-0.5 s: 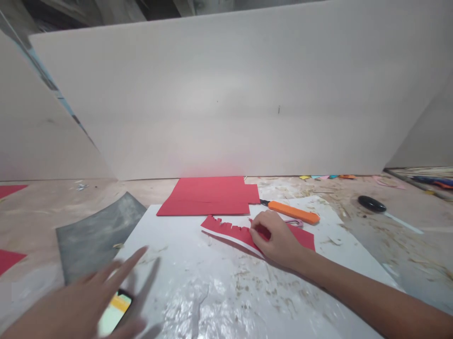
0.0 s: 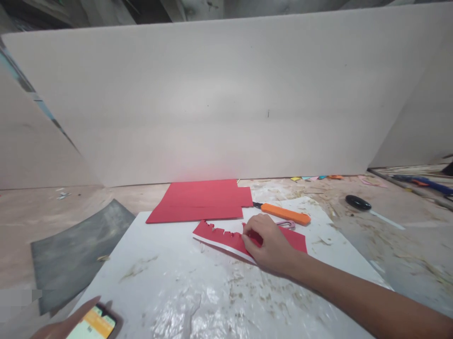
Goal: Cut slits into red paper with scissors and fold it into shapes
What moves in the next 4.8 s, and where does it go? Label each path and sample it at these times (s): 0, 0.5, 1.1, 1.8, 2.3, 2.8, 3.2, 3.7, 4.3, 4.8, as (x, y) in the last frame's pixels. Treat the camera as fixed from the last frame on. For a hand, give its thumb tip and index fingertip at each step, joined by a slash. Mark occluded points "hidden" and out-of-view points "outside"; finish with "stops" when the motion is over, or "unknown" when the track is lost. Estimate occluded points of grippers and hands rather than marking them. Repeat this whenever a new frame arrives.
red paper strip with slits and a white edge: (246, 245) (244, 248) (243, 251) (251, 255) (251, 258) (247, 255) (245, 249) stops
right hand: (246, 235)/(249, 241) (243, 237)/(245, 243) (246, 244)/(246, 248) (246, 235)/(246, 234) (245, 236)/(246, 233) (248, 226)/(245, 227) (241, 226)/(248, 233) (244, 222)/(243, 228) (247, 224)/(247, 232) (245, 223)/(247, 234)

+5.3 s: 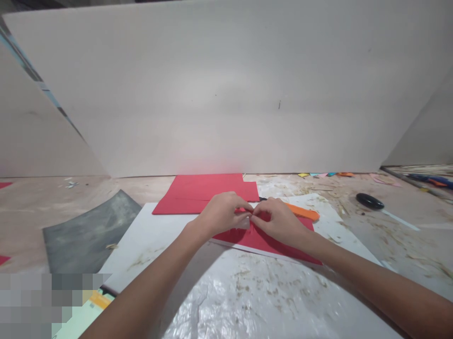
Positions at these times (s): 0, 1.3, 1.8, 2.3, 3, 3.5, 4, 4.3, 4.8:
left hand: (248, 213)/(253, 214) (249, 212)/(252, 214) (249, 210)/(250, 218) (253, 210)/(255, 224) (250, 237)/(241, 237) (248, 234)/(246, 235) (253, 217)/(251, 218) stops
right hand: (254, 217)/(254, 225) (254, 216)/(255, 222) (254, 215)/(257, 218) (256, 213)/(254, 215) (254, 214)/(254, 220) (253, 216)/(252, 223) (254, 211)/(258, 225) (255, 210)/(262, 224) (255, 213)/(254, 216)

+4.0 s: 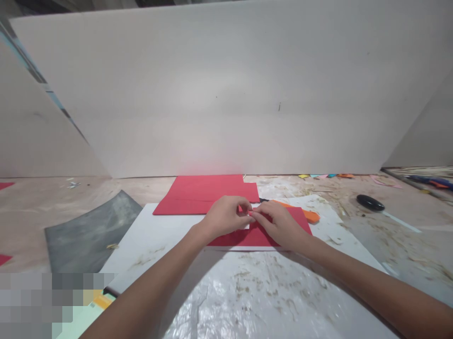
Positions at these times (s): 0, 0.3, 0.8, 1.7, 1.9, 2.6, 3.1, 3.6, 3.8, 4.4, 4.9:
red paper strip with slits and a white edge: (256, 235) (256, 233) (256, 231) (255, 228) (255, 228) (254, 228) (254, 239) (252, 245) (253, 242) (252, 237) (253, 233)
left hand: (253, 218)/(251, 219) (254, 217)/(253, 217) (252, 216)/(252, 219) (248, 223)/(248, 225) (252, 217)/(251, 221) (251, 216)/(248, 226) (249, 237)/(246, 240) (249, 230)/(247, 237) (251, 223)/(252, 224) (248, 218)/(252, 211) (252, 215)/(252, 211)
right hand: (254, 212)/(258, 226) (254, 211)/(262, 225) (255, 214)/(254, 217) (254, 218)/(256, 227) (255, 215)/(256, 226) (255, 218)/(254, 225) (254, 222)/(248, 206) (252, 231)/(248, 226) (253, 227)/(248, 223) (252, 221)/(250, 206) (254, 214)/(254, 218)

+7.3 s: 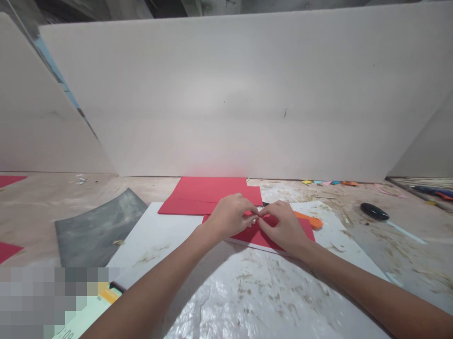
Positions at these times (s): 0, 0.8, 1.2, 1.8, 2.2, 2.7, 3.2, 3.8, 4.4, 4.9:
left hand: (255, 216)/(258, 218) (257, 213)/(257, 218) (253, 215)/(257, 218) (255, 214)/(258, 218) (255, 214)/(251, 225) (260, 215)/(259, 224) (259, 223)/(255, 229) (253, 219)/(256, 221) stops

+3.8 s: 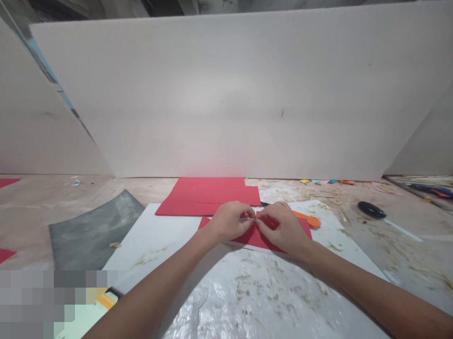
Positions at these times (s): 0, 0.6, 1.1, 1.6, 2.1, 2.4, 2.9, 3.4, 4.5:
red paper strip with slits and a white edge: (255, 236) (256, 234) (258, 233) (258, 229) (258, 229) (258, 228) (257, 228) (258, 227) (262, 235)
left hand: (251, 220)/(254, 222) (254, 219)/(255, 221) (256, 217)/(256, 224) (257, 218)/(258, 221) (256, 219)/(258, 222) (256, 218)/(257, 223) (257, 218)/(253, 225) (254, 218)/(253, 224) (240, 208)/(248, 206)
right hand: (259, 220)/(259, 223) (260, 219)/(258, 225) (263, 220)/(261, 222) (262, 218)/(263, 224) (262, 215)/(265, 225) (263, 216)/(265, 226) (262, 220)/(260, 223) (262, 219)/(260, 223) (265, 228)/(260, 209)

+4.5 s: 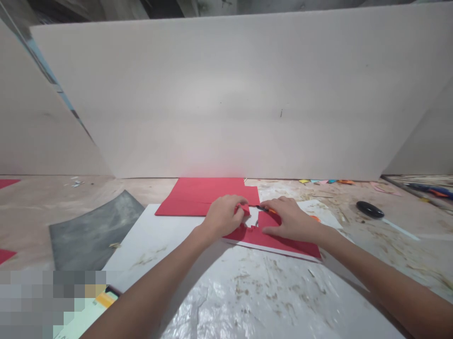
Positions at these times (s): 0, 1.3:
red paper strip with slits and a white edge: (260, 234) (242, 214)
left hand: (238, 208)/(247, 206) (239, 206)/(237, 207)
right hand: (264, 227)/(259, 209) (291, 241)/(287, 235)

